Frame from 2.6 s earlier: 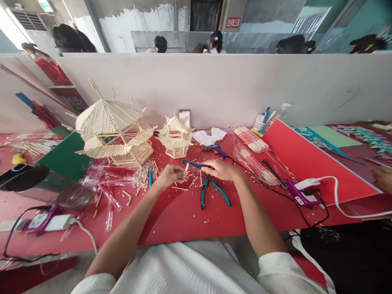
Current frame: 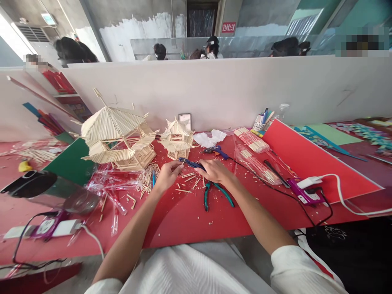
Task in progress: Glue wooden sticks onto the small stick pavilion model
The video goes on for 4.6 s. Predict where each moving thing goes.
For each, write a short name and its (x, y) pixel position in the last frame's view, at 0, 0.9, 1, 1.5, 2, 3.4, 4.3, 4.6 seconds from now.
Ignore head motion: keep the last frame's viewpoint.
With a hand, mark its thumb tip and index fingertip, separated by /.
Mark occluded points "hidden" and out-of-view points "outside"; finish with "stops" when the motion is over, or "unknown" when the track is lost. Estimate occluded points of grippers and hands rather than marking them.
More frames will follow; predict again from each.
blue-handled cutters: (195, 165) (161, 173) (160, 174) (163, 176) (219, 160) (232, 163) stops
short wooden stick: (182, 163) hidden hidden hidden hidden (158, 137) (158, 137) hidden
left hand: (185, 166)/(185, 168) (165, 171)/(162, 175) (160, 173)/(157, 177) (158, 174)/(155, 178) (168, 171)/(170, 172) (163, 143)/(167, 140) (162, 145)/(165, 143) (159, 151)/(159, 147)
right hand: (196, 168)/(199, 166) (167, 169)/(184, 183) (163, 170)/(180, 183) (166, 173)/(183, 185) (218, 162)/(226, 161) (220, 167)/(224, 159) stops

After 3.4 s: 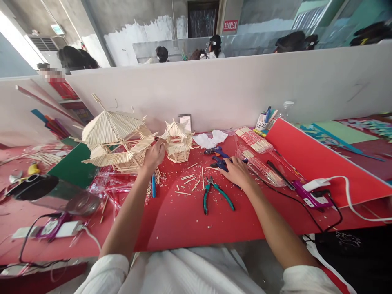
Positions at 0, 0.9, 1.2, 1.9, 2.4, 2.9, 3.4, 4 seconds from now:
left hand: (162, 145)/(166, 142) (161, 147)/(164, 145) (157, 153)/(158, 149) (162, 161)/(164, 161) (187, 173)/(190, 175) (187, 179)/(191, 179) (186, 178)/(189, 178) (183, 177)/(187, 178)
right hand: (220, 168)/(225, 160) (221, 169)/(225, 162) (221, 168)/(224, 162) (220, 168)/(224, 160) (215, 166)/(214, 161) (201, 174)/(198, 175) (200, 179)/(197, 181) (197, 172)/(195, 174)

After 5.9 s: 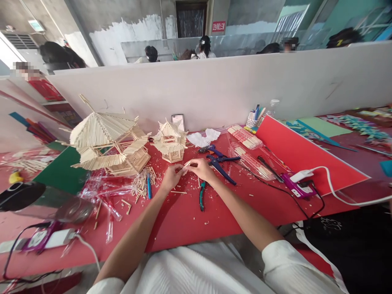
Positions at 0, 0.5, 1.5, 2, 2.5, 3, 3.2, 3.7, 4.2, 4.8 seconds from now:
left hand: (187, 167)/(187, 173) (184, 175)/(186, 175) (184, 175)/(186, 166) (185, 176)/(186, 167) stops

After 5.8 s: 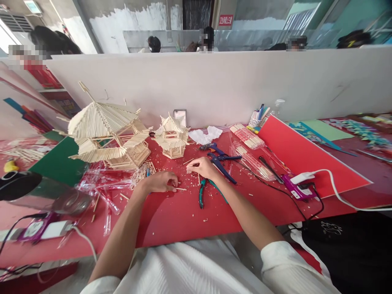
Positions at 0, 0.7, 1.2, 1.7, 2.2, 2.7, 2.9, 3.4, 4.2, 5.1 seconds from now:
thin wooden stick: (179, 189) (179, 167) (177, 166) (185, 166) hidden hidden hidden (184, 169) stops
left hand: (176, 190)/(176, 189) (177, 171)/(176, 172) (177, 170)/(178, 162) (187, 171)/(186, 171) (186, 173)/(187, 167) (188, 172)/(188, 165) (188, 172)/(188, 165) (189, 174)/(186, 167) (183, 172)/(182, 169) (184, 173)/(183, 172)

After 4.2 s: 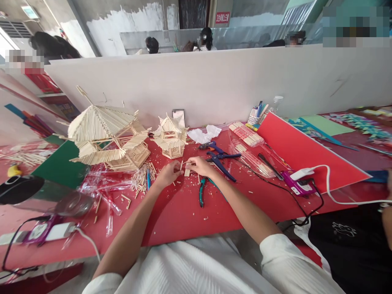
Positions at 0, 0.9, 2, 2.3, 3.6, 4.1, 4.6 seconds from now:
right hand: (183, 167)/(186, 168) (184, 167)/(184, 164) (186, 171)/(184, 164) (187, 177)/(183, 161) (184, 178)/(181, 157) (188, 177)/(184, 157) (189, 176)/(183, 156)

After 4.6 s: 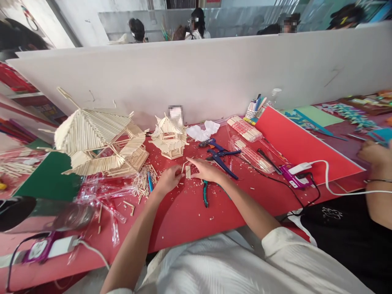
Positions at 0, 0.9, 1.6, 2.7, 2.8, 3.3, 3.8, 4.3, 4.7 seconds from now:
left hand: (182, 175)/(184, 173) (182, 172)/(181, 160) (184, 172)/(184, 172) (176, 176)/(178, 177) (175, 175)/(178, 177) (175, 175)/(178, 176) (178, 174)/(177, 173) (186, 167)/(188, 165) (196, 155)/(196, 154)
right hand: (191, 176)/(184, 157) (219, 162)/(220, 150) (218, 161)/(217, 151) (201, 159)/(199, 159) (198, 158)/(198, 159) (198, 156)/(197, 157) (205, 134)/(206, 136) (204, 131)/(206, 131) (205, 135)/(202, 136)

